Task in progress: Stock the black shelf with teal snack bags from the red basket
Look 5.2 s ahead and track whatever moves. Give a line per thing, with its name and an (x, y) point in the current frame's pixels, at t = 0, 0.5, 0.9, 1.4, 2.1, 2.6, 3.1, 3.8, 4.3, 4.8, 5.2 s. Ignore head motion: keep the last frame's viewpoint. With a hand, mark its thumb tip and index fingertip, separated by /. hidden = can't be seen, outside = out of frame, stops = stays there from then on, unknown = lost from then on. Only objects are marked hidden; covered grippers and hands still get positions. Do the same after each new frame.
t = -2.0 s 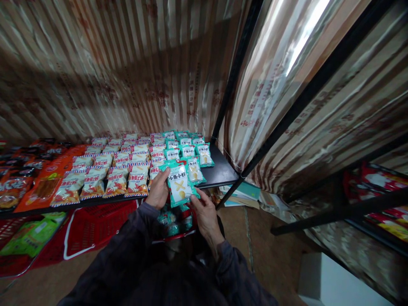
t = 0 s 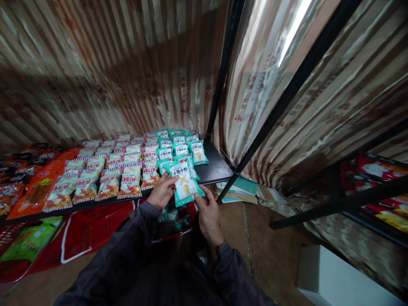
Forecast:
teal and white snack bag: (183, 182) (189, 178) (192, 176) (195, 177) (199, 178) (211, 180) (210, 161) (204, 161) (203, 160) stops
left hand: (181, 177)/(176, 170) (190, 173)/(184, 168) (193, 171)/(187, 166) (195, 173)/(190, 166) (201, 175)/(196, 170) (214, 176)/(208, 173) (212, 176)/(204, 163) (209, 177)/(203, 165) stops
right hand: (196, 194)/(200, 186) (203, 191)/(205, 183) (205, 188)/(206, 180) (205, 185)/(204, 178) (208, 183)/(206, 180) (217, 183)/(216, 181) (215, 165)/(214, 163) (209, 165)/(208, 164) (207, 165)/(209, 159) (205, 159)/(207, 151) (202, 158)/(204, 151)

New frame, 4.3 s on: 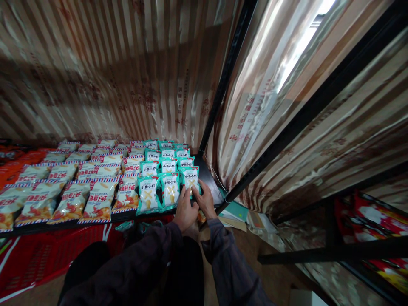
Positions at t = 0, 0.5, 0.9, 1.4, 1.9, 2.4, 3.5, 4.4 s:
left hand: (195, 205)/(193, 188) (196, 204)/(192, 187) (194, 203)/(190, 187) (194, 203)/(189, 186) (193, 203)/(189, 187) (193, 204)/(189, 186) (179, 209)/(184, 200) (174, 213)/(183, 210)
right hand: (194, 187)/(197, 180) (192, 180)/(196, 171) (190, 179)/(193, 170) (190, 179)/(196, 169) (188, 180)/(192, 172) (189, 181)/(191, 173) (190, 182)/(193, 175) (191, 183)/(197, 172)

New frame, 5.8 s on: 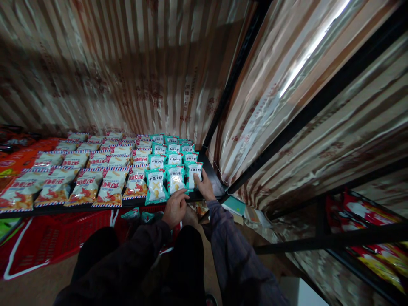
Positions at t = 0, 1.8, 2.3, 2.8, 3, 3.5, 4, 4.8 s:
teal and white snack bag: hidden hidden (147, 234) (154, 233) (155, 242) (154, 219) (157, 204) (160, 202)

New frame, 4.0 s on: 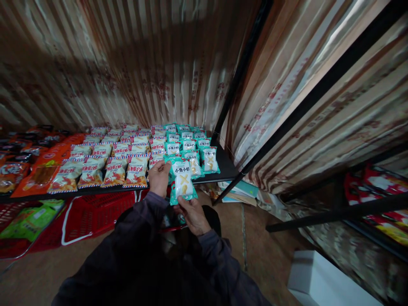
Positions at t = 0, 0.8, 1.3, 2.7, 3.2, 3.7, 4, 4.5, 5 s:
teal and white snack bag: (182, 180) (184, 178) (181, 187) (184, 187) (186, 184) (189, 185) (191, 179) (183, 187) (179, 189)
left hand: (173, 161)/(169, 165) (173, 160)/(170, 162) (181, 167)/(179, 164) (178, 161)/(174, 164) (179, 160)/(176, 163) (178, 160)/(176, 159) (179, 170)/(180, 170) (177, 170)/(180, 167) (172, 181)/(174, 174)
right hand: (179, 197)/(179, 196) (184, 197)/(184, 198) (182, 206)/(182, 201) (206, 192)/(204, 193) (199, 192)/(198, 183) (203, 191)/(200, 182) (199, 198)/(199, 183) (187, 208)/(178, 196) (199, 185)/(197, 175)

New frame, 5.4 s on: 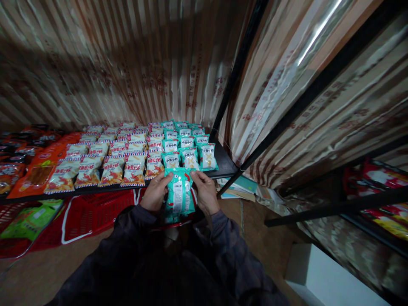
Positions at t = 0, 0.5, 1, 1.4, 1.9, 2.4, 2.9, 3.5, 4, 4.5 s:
teal and white snack bag: (179, 192) (180, 193) (180, 189) (172, 178) (174, 174) (173, 174) (174, 174) (185, 169) (189, 170) (196, 172)
left hand: (176, 173)/(179, 172) (176, 172)/(178, 173) (182, 183)/(182, 175) (172, 171)/(171, 167) (173, 172)/(173, 167) (174, 174)/(172, 169) (176, 176)/(173, 169) (181, 183)/(181, 169) (183, 185)/(182, 175) (191, 188)/(186, 180)
right hand: (191, 173)/(190, 175) (191, 171)/(190, 173) (190, 168)/(189, 172) (186, 175)/(184, 171) (185, 174)/(184, 172) (184, 177)/(183, 171) (189, 182)/(181, 167) (184, 182)/(191, 165) (198, 179)/(203, 168) (205, 179)/(208, 169)

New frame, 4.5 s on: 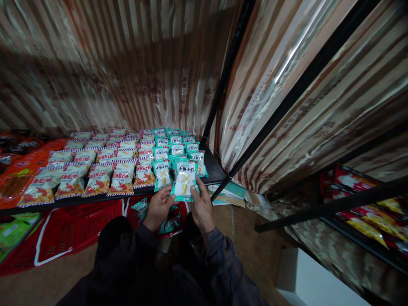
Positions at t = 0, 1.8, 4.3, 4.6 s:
teal and white snack bag: (185, 179) (214, 135) (201, 138) (200, 138)
left hand: (178, 195)/(174, 187) (214, 143)/(211, 139) unknown
right hand: (193, 185)/(196, 176) (220, 140)/(221, 138) (206, 149)/(206, 145) (205, 149)/(206, 145)

